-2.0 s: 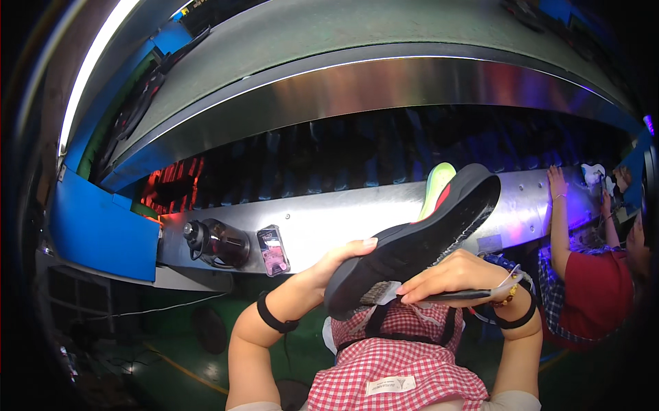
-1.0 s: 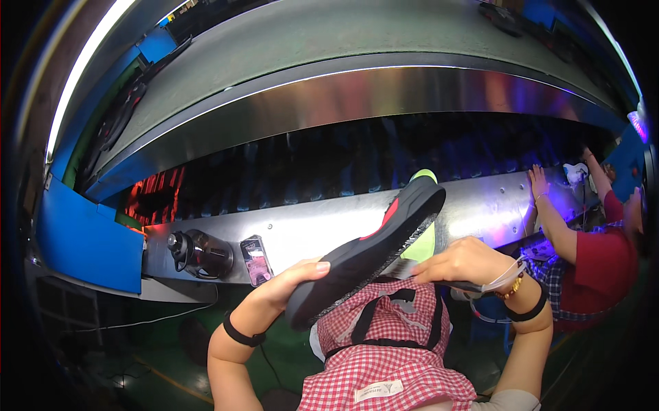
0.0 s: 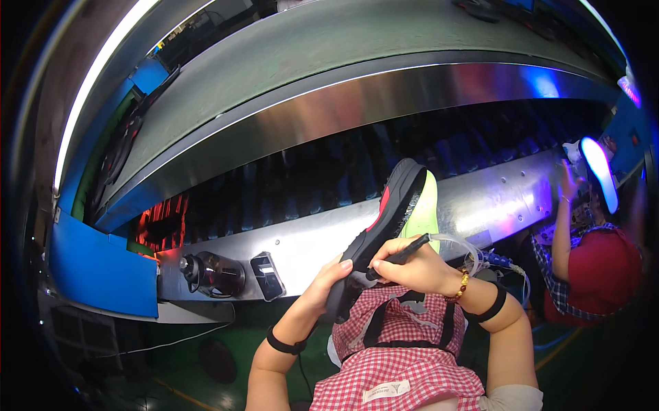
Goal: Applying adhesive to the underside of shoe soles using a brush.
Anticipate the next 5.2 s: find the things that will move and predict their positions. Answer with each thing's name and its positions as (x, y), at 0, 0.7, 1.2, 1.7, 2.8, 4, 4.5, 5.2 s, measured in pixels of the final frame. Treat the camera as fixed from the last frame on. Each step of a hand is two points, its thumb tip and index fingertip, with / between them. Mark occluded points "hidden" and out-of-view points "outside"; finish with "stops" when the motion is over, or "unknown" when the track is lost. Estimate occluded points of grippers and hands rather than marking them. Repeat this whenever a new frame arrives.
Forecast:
black shoe sole with red accent: (377, 234) (362, 235) (355, 240) (355, 234) (362, 244) (141, 134) stops
black glue brush with feed tube: (391, 260) (417, 220) (387, 246) (379, 306) (453, 270) (443, 240) (438, 241) (437, 248)
left hand: (350, 262)/(366, 253) (331, 259)/(354, 252) (324, 256)/(353, 247) (316, 253)/(352, 245) (316, 277)/(336, 268) (221, 134)/(213, 125) (220, 137)/(213, 126) (216, 139)/(210, 127)
right hand: (375, 267)/(373, 267) (408, 214)/(403, 218) (379, 251)/(382, 232) (378, 313)/(369, 304) (483, 260)/(464, 258) (465, 237)/(453, 234) (461, 239)/(448, 236) (459, 247)/(445, 242)

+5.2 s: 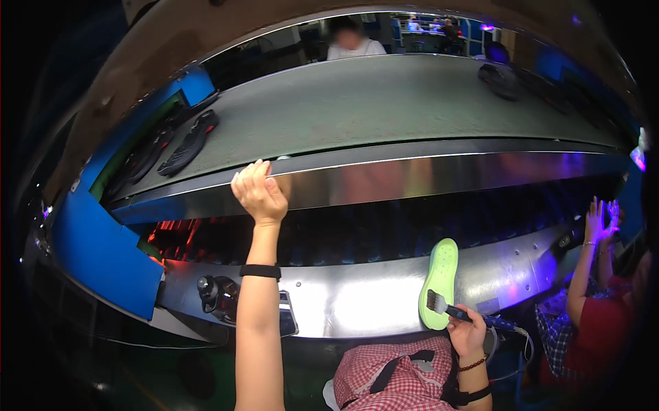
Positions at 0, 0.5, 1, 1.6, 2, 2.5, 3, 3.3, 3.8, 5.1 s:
black glue brush with feed tube: (451, 310) (452, 307) (450, 301) (455, 305) (458, 308) (467, 301) (446, 300) (429, 291) (461, 299) (421, 270)
black shoe sole with red accent: (499, 80) (499, 80) (499, 80) (501, 86) (442, 137) (387, 182) (380, 312) (386, 319) (378, 308) (399, 309)
left hand: (271, 176)/(266, 163) (260, 164)/(259, 171) (457, 94)/(460, 72) (487, 105)/(477, 98) (419, 201)/(400, 188) (319, 274)/(363, 235) (366, 327)/(393, 306) (369, 339)/(391, 321) (338, 293)/(388, 292) (359, 296)/(411, 292)
right hand: (470, 311)/(459, 306) (462, 306)/(451, 301) (451, 301)/(447, 294) (475, 295)/(466, 293) (455, 302)/(445, 300) (482, 299)/(471, 298) (435, 313)/(426, 295) (412, 297)/(390, 282) (455, 292)/(453, 285) (408, 272)/(406, 264)

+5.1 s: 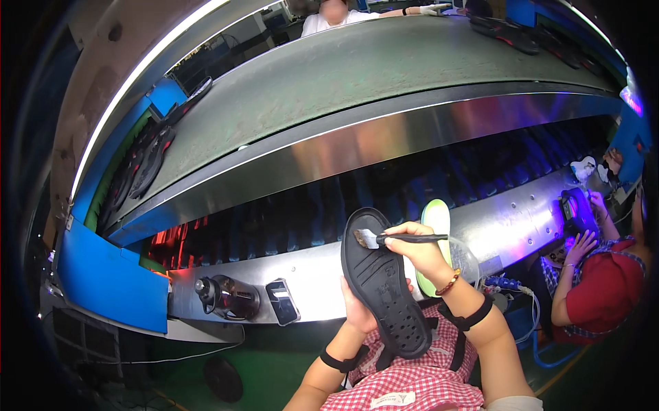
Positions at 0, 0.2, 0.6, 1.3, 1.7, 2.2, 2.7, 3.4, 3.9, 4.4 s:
black glue brush with feed tube: (402, 238) (382, 262) (405, 322) (395, 288) (394, 315) (401, 302) (417, 327) (425, 313) (411, 328) (417, 322)
black shoe sole with red accent: (384, 283) (385, 280) (355, 273) (372, 281) (354, 278) (318, 271) (301, 270) (298, 264) (338, 227) (400, 271)
left hand: (342, 273)/(395, 263) (343, 274)/(379, 260) (311, 274)/(365, 258) (322, 278)/(366, 258) (306, 281)/(353, 257) (277, 289)/(334, 253) (259, 291)/(310, 249) (250, 284)/(303, 241) (316, 301)/(356, 262) (358, 301)/(389, 280)
right hand: (388, 242)/(384, 234) (374, 264)/(372, 251) (398, 329)/(389, 320) (388, 295)/(380, 281) (384, 322)/(374, 312) (391, 318)/(384, 306) (402, 330)/(393, 321) (413, 325)/(403, 315) (403, 341)/(392, 331) (412, 338)/(397, 334)

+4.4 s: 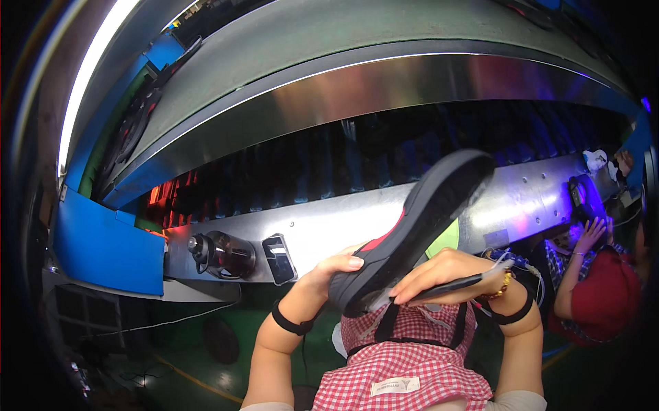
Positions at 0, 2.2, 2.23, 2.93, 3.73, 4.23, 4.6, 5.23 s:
black glue brush with feed tube: (427, 293) (406, 300) (408, 301) (403, 305) (434, 279) (431, 276) (425, 277) (408, 312)
black shoe sole with red accent: (412, 232) (344, 237) (342, 237) (323, 241) (303, 243) (311, 206) (356, 171) (370, 178)
left hand: (364, 264)/(397, 242) (294, 230)/(340, 207) (288, 231)/(334, 206) (258, 255)/(303, 200) (227, 266)/(282, 197) (235, 233)/(303, 184) (297, 234)/(364, 195) (311, 251)/(369, 210)
right hand: (420, 310)/(404, 305) (398, 301)/(394, 294) (400, 307)/(396, 300) (392, 316)/(384, 308) (423, 291)/(419, 277) (434, 283)/(425, 271) (421, 282)/(414, 269) (398, 322)/(389, 308)

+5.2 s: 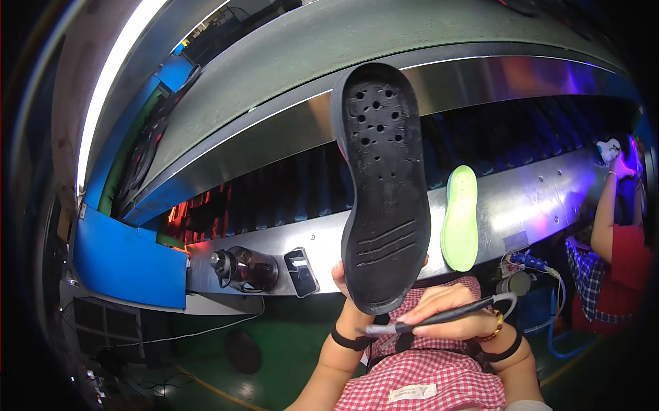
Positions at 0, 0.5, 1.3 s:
black glue brush with feed tube: (424, 321) (432, 309) (452, 312)
black shoe sole with red accent: (383, 190) (436, 213) (430, 273)
left hand: (328, 264)/(384, 222) (361, 258)/(405, 241) (392, 278)/(417, 277)
right hand: (415, 331)/(405, 318) (427, 322)/(415, 314) (454, 319)/(433, 316)

